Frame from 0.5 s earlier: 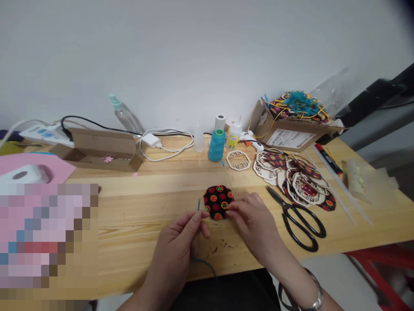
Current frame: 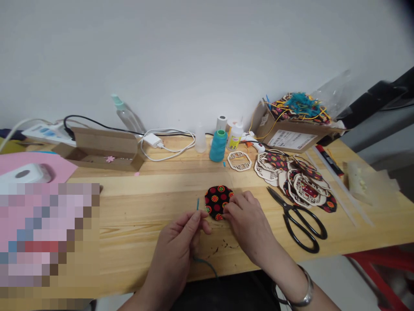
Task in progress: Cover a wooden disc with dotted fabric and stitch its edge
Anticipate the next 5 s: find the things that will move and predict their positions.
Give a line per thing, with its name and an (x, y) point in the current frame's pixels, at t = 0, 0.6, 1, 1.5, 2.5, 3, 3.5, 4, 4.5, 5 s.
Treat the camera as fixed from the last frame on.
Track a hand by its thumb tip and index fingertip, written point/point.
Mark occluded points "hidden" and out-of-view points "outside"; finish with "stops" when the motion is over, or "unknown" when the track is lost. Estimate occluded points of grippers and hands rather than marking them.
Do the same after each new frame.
teal thread strand bundle: (195, 232) (211, 225) (209, 220) (207, 220) (209, 221) (209, 221) (212, 222) (216, 220) (218, 222) (231, 222)
left hand: (201, 212)/(208, 217) (214, 220)/(222, 231) (212, 216)/(223, 224) (208, 214)/(216, 222) (209, 213)/(211, 225) (211, 214)/(213, 225) (219, 221)/(220, 235) (219, 221)/(221, 238) (221, 224)/(217, 248) (221, 226)/(223, 241)
right hand: (226, 211)/(226, 216) (231, 214)/(229, 222) (223, 237)/(221, 248) (224, 239)/(220, 251) (225, 227)/(219, 221) (222, 225)/(220, 225) (216, 227)/(214, 233) (214, 226)/(214, 217) (218, 218)/(220, 223) (255, 200)/(258, 210)

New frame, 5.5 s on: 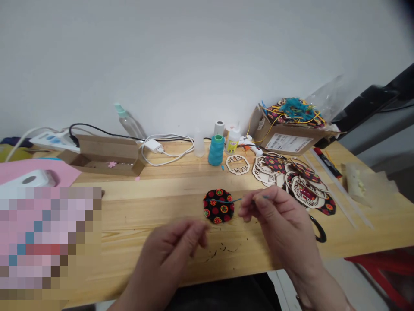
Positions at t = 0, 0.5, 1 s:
teal thread strand bundle: (237, 201) (217, 229) (211, 235)
left hand: (204, 224)/(208, 230) (224, 232)/(227, 249) (215, 221)/(220, 224)
right hand: (257, 196)/(256, 204) (222, 271)/(218, 282) outside

